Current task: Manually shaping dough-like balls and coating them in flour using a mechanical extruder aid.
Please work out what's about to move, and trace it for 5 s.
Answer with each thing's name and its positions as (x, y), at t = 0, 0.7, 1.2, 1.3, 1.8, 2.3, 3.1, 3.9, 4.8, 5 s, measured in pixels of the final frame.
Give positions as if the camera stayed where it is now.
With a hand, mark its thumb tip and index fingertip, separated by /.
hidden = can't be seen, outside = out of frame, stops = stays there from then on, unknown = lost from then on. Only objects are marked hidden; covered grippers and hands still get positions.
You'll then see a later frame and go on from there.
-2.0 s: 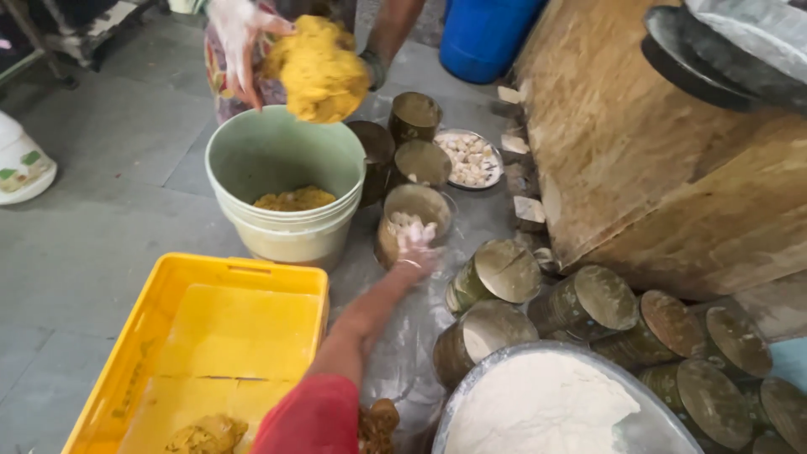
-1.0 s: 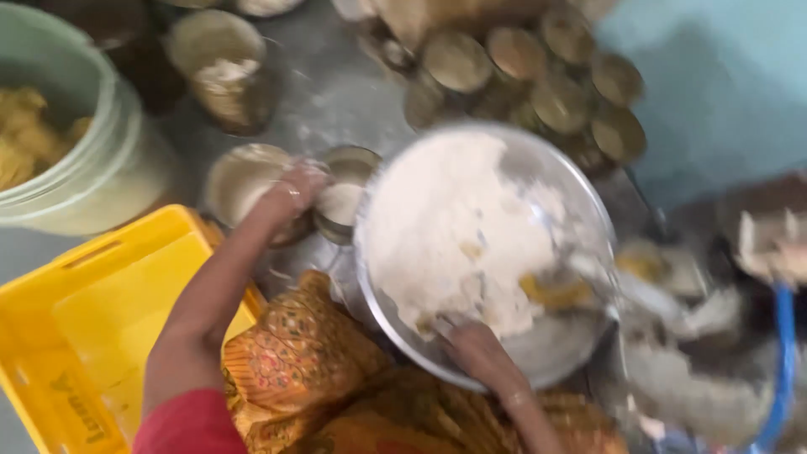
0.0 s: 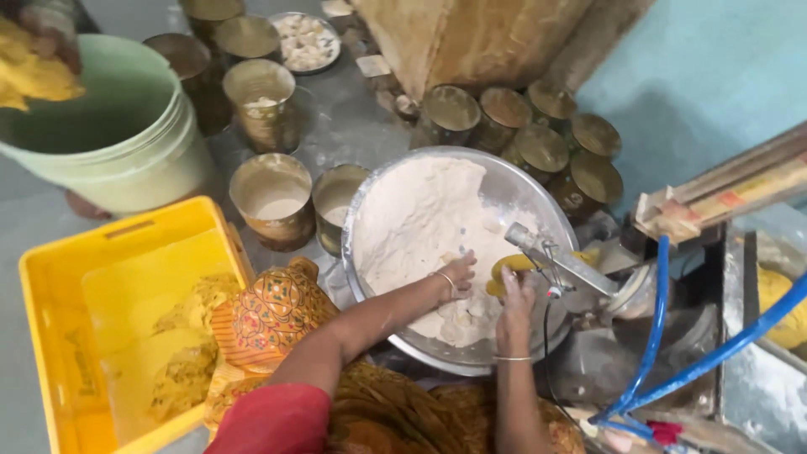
yellow dough rope: (508, 271) (418, 287) (444, 290) (441, 304) outside hidden hidden hidden hidden hidden
handful of floured dough balls: hidden hidden hidden hidden hidden hidden hidden hidden (418, 237) (427, 254)
left hand: (474, 255)/(477, 262) (406, 211)/(447, 208) (450, 271)/(466, 258) (450, 307)/(470, 286) (377, 209)/(390, 185) (349, 192)/(352, 177) (431, 270)/(437, 261) (413, 310)/(427, 297) (435, 261)/(437, 249) (438, 269)/(438, 261)
right hand: (509, 273)/(517, 262) (461, 294)/(455, 282) (498, 307)/(481, 263) (454, 330)/(480, 277) outside (385, 306)/(382, 297) unknown

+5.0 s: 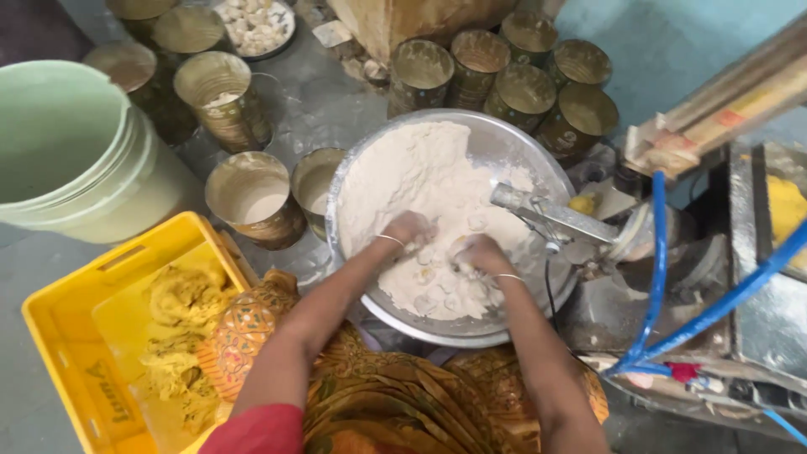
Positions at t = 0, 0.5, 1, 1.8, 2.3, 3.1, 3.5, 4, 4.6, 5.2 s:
handful of floured dough balls: (417, 236) (380, 222) (275, 190) (234, 206) (234, 206) (234, 206) (234, 206) hidden hidden hidden
handful of floured dough balls: hidden hidden hidden hidden hidden hidden (374, 229) (239, 171) (229, 178) (229, 178)
left hand: (432, 248)/(431, 240) (391, 210)/(402, 202) (261, 185)/(273, 177) (433, 261)/(442, 238) (411, 234)/(405, 209) (416, 219)/(414, 203) (360, 207)/(378, 201) (240, 156)/(248, 153) (422, 240)/(434, 233) (416, 187)/(416, 186)
right hand: (463, 262)/(465, 256) (439, 221)/(443, 216) (431, 221)/(436, 209) (450, 241)/(451, 242) (439, 273)/(445, 247) (447, 248)/(445, 237) (393, 223)/(391, 206) (434, 306)/(434, 307) (455, 245)/(457, 241) (457, 209)/(458, 208)

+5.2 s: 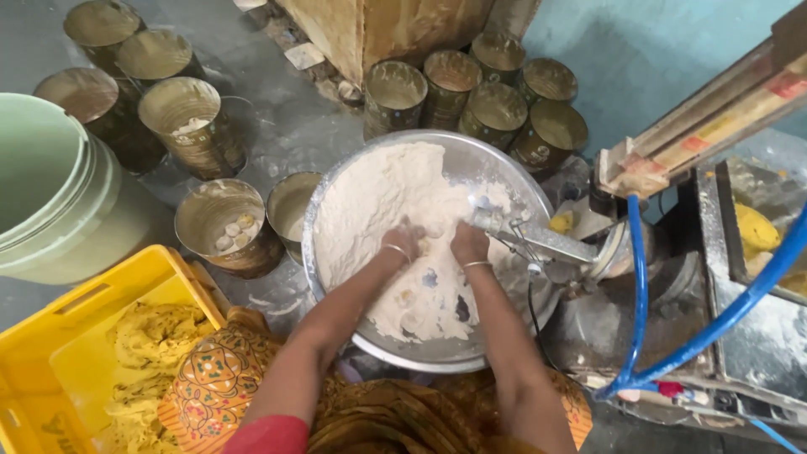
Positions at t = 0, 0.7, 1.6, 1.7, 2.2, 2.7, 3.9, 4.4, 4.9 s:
handful of floured dough balls: hidden (336, 208) (246, 242) (246, 242) (246, 242) hidden hidden hidden hidden
left hand: (423, 218)/(421, 215) (311, 203)/(323, 183) (457, 253)/(463, 234) (452, 259)/(457, 243) (428, 275)/(430, 267) (421, 226)/(427, 225) (417, 295)/(437, 286) (408, 271)/(411, 253) (414, 261)/(413, 250)
right hand: (461, 233)/(461, 233) (381, 199)/(371, 190) (464, 278)/(462, 273) (468, 262)/(463, 265) (476, 218)/(478, 215) (462, 225)/(461, 212) (445, 332)/(446, 318) (438, 267)/(437, 264) (450, 254)/(447, 250)

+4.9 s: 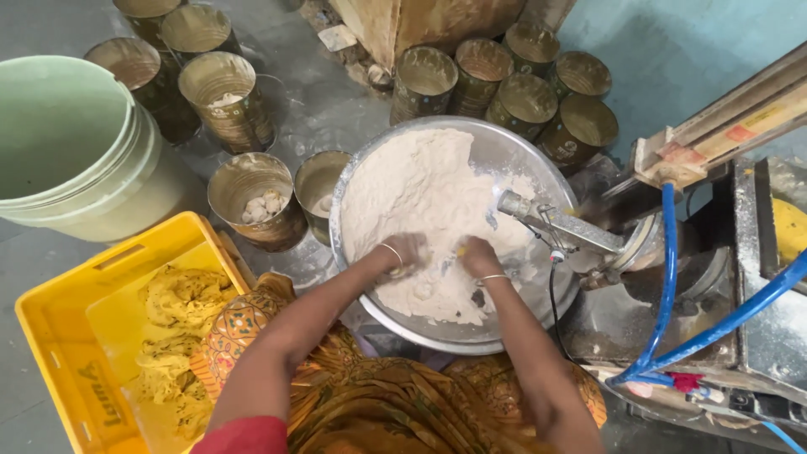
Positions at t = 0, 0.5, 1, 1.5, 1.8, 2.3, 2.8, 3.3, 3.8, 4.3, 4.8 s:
large yellow dough lump: (165, 366) (165, 366) (165, 366) (165, 366) (161, 377) (177, 385) (345, 287) outside outside stops
handful of floured dough balls: (410, 256) (325, 226) (226, 220) (207, 242) (207, 242) (207, 242) hidden hidden hidden hidden hidden
left hand: (425, 258)/(426, 247) (317, 204)/(334, 194) (200, 183)/(209, 179) (171, 362)/(138, 364) (220, 356)/(157, 348) (159, 375)/(152, 378) (316, 359)/(296, 290) (466, 379)/(483, 327) (440, 286)/(441, 212) (376, 245)/(377, 205) (356, 213)/(357, 206)
right hand: (462, 254)/(460, 250) (401, 304)/(414, 279) (453, 341)/(463, 338) (410, 293)/(412, 280) (397, 289)/(406, 270) (401, 289)/(410, 262) (396, 340)/(397, 273) outside outside (473, 222)/(472, 215) (478, 195)/(471, 188)

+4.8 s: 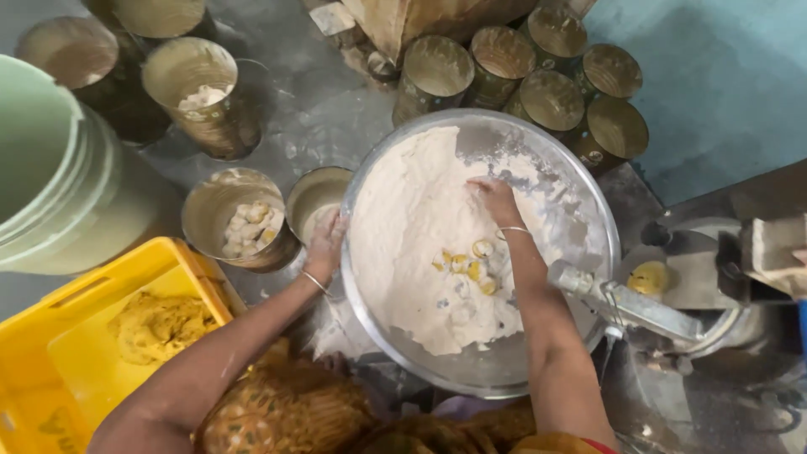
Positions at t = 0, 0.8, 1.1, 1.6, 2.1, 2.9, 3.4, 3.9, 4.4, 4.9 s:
handful of floured dough balls: hidden hidden hidden hidden (425, 267) (262, 193) (251, 207) hidden hidden hidden
left hand: (344, 214)/(345, 204) (417, 304)/(434, 275) (424, 254)/(428, 247) (438, 262)/(436, 263) (437, 270)/(435, 254) (254, 178)/(259, 171) (455, 239)/(457, 224) (415, 210)/(418, 206) (405, 265)/(419, 244) (431, 263)/(437, 241)
right hand: (478, 188)/(470, 181) (439, 314)/(445, 299) (453, 292)/(453, 279) (458, 274)/(455, 255) (462, 271)/(464, 260) (443, 316)/(444, 315) (502, 236)/(505, 233) (414, 303)/(404, 293) (477, 248)/(475, 250) (477, 238)/(480, 239)

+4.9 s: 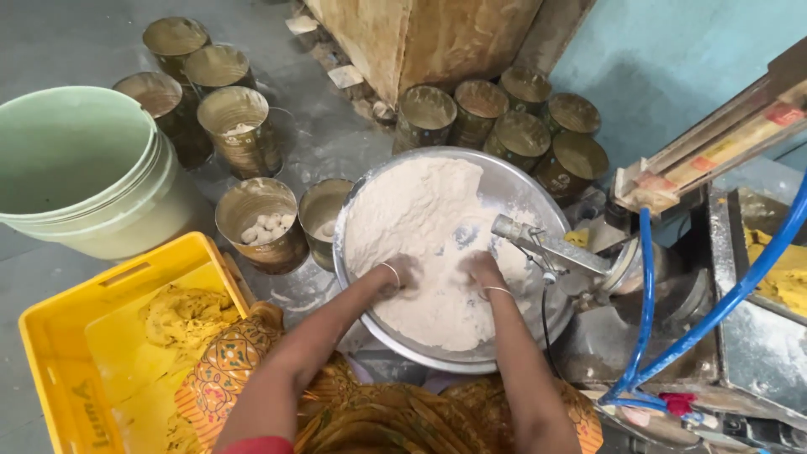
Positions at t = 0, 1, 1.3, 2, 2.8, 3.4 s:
handful of floured dough balls: hidden (396, 247) (374, 232) (263, 223) (248, 239) (248, 239)
left hand: (418, 285)/(424, 267) (376, 225)/(410, 223) (351, 222)/(380, 207) (276, 201)/(276, 199) (341, 228)/(339, 214) (388, 251)/(396, 238)
right hand: (459, 263)/(463, 264) (407, 294)/(406, 287) (426, 219)/(420, 211) (397, 339)/(400, 327) (425, 248)/(419, 243) (408, 314)/(406, 296)

